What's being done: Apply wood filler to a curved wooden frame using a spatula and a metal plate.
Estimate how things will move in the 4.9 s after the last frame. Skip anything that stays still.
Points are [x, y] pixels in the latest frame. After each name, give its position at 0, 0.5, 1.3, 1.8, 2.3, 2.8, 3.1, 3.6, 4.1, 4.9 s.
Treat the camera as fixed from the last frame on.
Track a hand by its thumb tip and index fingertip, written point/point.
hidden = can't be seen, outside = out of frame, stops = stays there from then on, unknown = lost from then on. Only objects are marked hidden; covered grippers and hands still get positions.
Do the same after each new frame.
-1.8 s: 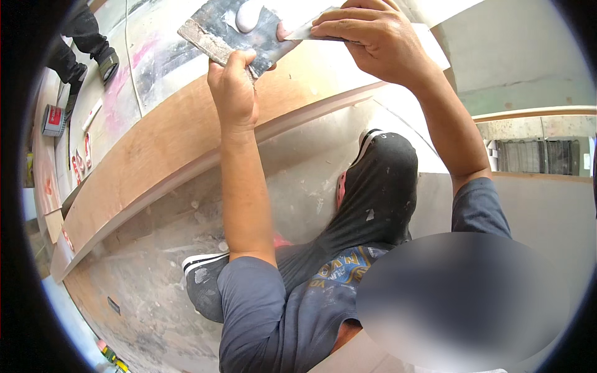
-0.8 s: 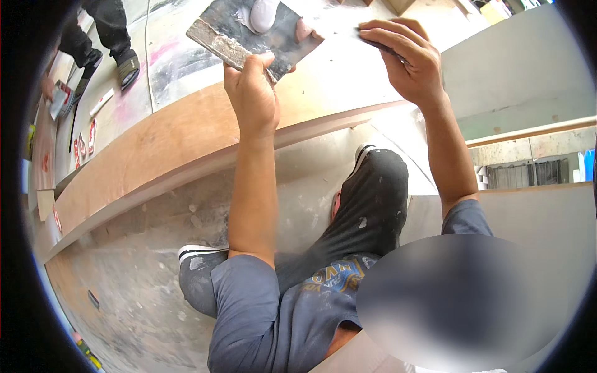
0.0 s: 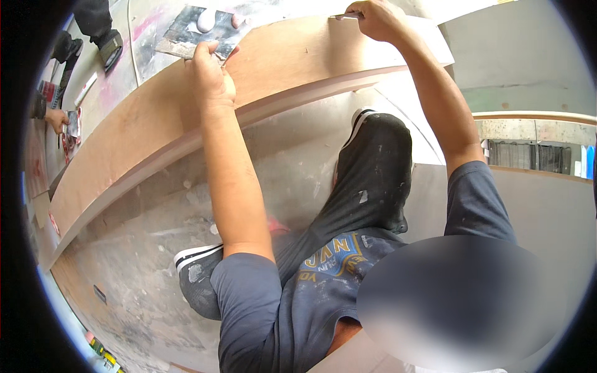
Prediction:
square metal plate with filler: [202, 34] [210, 31] [215, 28] outside outside [246, 39] [240, 39] stops
flat metal spatula: [348, 16] [353, 22] [352, 11] [362, 15] [418, 11] [443, 31] [440, 31] hidden hidden [454, 51]
left hand: [212, 41]/[212, 33] [222, 39]/[221, 29] [230, 35]/[232, 27] [265, 15]/outside [285, 20]/[276, 2] [243, 52]/[248, 42] [240, 51]/[246, 40] [234, 55]/[239, 40] stops
right hand: [367, 16]/[348, 13] [372, 20]/[352, 18] [363, 12]/[350, 3] [376, 22]/[367, 10] [441, 17]/[428, 10] [452, 31]/[448, 25] [447, 35]/[440, 26] [454, 35]/[441, 25] [454, 29]/[444, 23] [465, 54]/[456, 49]

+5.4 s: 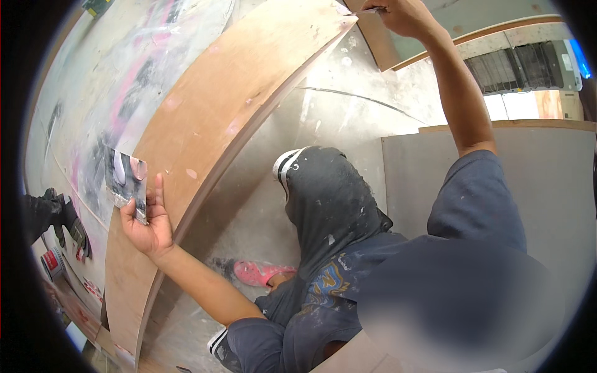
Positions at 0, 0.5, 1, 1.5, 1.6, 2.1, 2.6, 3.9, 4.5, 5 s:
square metal plate with filler: [127, 181] [129, 182] [131, 180] [135, 170] [144, 167] [124, 173] [110, 285] outside outside outside
flat metal spatula: [369, 10] [354, 28] [361, 19] [309, 37] [263, 77] [222, 111] [126, 201] outside outside [119, 341]
left hand: [132, 201]/[129, 181] [133, 200]/[130, 180] [133, 199]/[126, 175] [140, 194]/[143, 169] [149, 190]/[155, 164] [145, 195]/[129, 170] [121, 290]/[108, 279] outside outside outside
right hand: [386, 10]/[369, 9] [381, 31]/[357, 26] [380, 19]/[364, 17] [320, 41]/[310, 32] [277, 80]/[256, 70] [242, 107]/[211, 123] [148, 186]/[125, 201] outside outside [117, 342]/[116, 341]

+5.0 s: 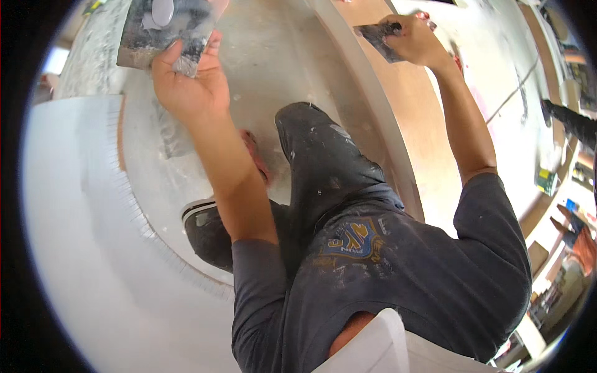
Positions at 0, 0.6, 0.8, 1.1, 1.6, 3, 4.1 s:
square metal plate with filler: [168, 30] outside outside outside outside outside outside
flat metal spatula: [381, 39] [385, 37] [391, 43] [405, 40] [392, 34] [403, 50] outside
left hand: [177, 45]/[169, 27] outside outside outside outside outside outside
right hand: [386, 41]/[381, 30] [392, 43]/[391, 41] [401, 50]/[393, 44] [415, 44]/[406, 40] [402, 39]/[391, 36] [406, 49]/[416, 44] outside

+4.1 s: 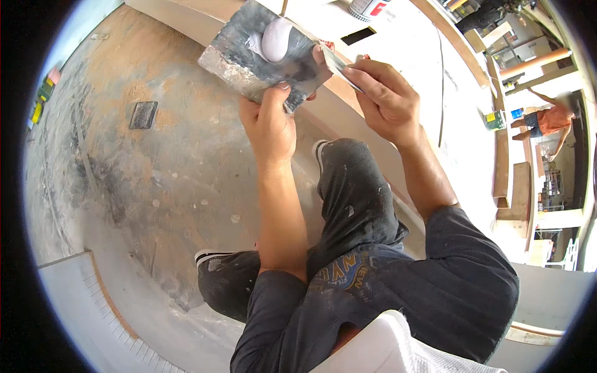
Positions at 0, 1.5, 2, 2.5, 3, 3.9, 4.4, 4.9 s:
square metal plate with filler: [267, 56] [274, 60] [271, 61] [276, 66] [300, 72] [317, 61] [278, 59] [270, 63]
flat metal spatula: [338, 67] [408, 108] [398, 113] [397, 107] [402, 96] [396, 71] [373, 78] [364, 72]
left hand: [281, 83]/[282, 68] [270, 79]/[266, 62] [270, 78]/[265, 60] [275, 82]/[269, 65] [298, 92]/[292, 75] [326, 85]/[318, 70] [287, 78]/[270, 55] [278, 80]/[265, 56]
right hand: [358, 82]/[350, 68] [417, 112]/[405, 102] [411, 120]/[399, 111] [412, 111]/[398, 107] [412, 95]/[398, 96] [414, 80]/[403, 77] [386, 79]/[372, 74] [372, 72]/[359, 70]

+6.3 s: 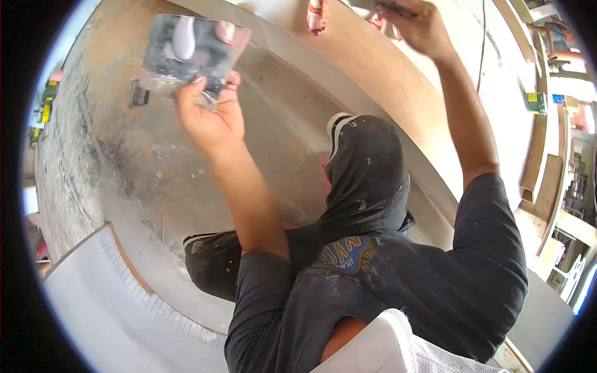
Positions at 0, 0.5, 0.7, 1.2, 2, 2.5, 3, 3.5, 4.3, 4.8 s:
square metal plate with filler: [193, 56] [140, 91] [118, 93] [89, 120] hidden hidden [125, 8] [122, 14] [129, 16] outside
flat metal spatula: [384, 7] [240, 13] [160, 39] [87, 100] hidden outside outside outside outside outside
left hand: [199, 78]/[191, 56] [159, 111]/[144, 92] [140, 115]/[122, 100] [103, 144]/[99, 131] unknown
right hand: [378, 15]/outside [281, 18]/[243, 17] [210, 55]/[168, 57] [133, 93]/[83, 114] unknown

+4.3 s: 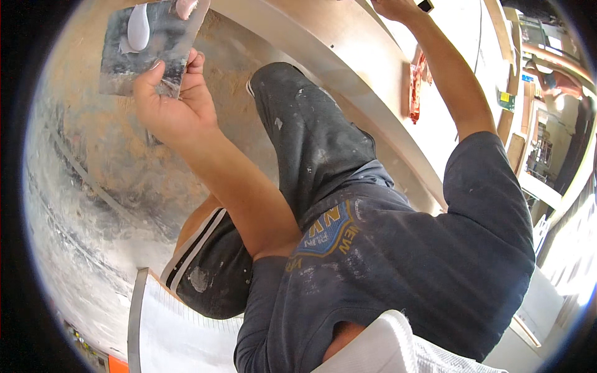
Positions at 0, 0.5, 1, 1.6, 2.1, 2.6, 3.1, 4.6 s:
square metal plate with filler: [152, 47] [198, 17] outside outside outside outside outside outside
flat metal spatula: [370, 3] outside [399, 30] [391, 10] [371, 18] [380, 47] [382, 57] [409, 92]
left hand: [153, 69]/[153, 48] [206, 42]/[200, 21] [287, 24]/[274, 4] [259, 25]/[251, 7] [276, 27]/outside outside outside outside
right hand: outside outside [388, 29]/[392, 13] [418, 25]/[405, 9] [391, 31]/[372, 6] [394, 59]/[382, 38] [396, 78]/[387, 59] [413, 74]/[413, 71]

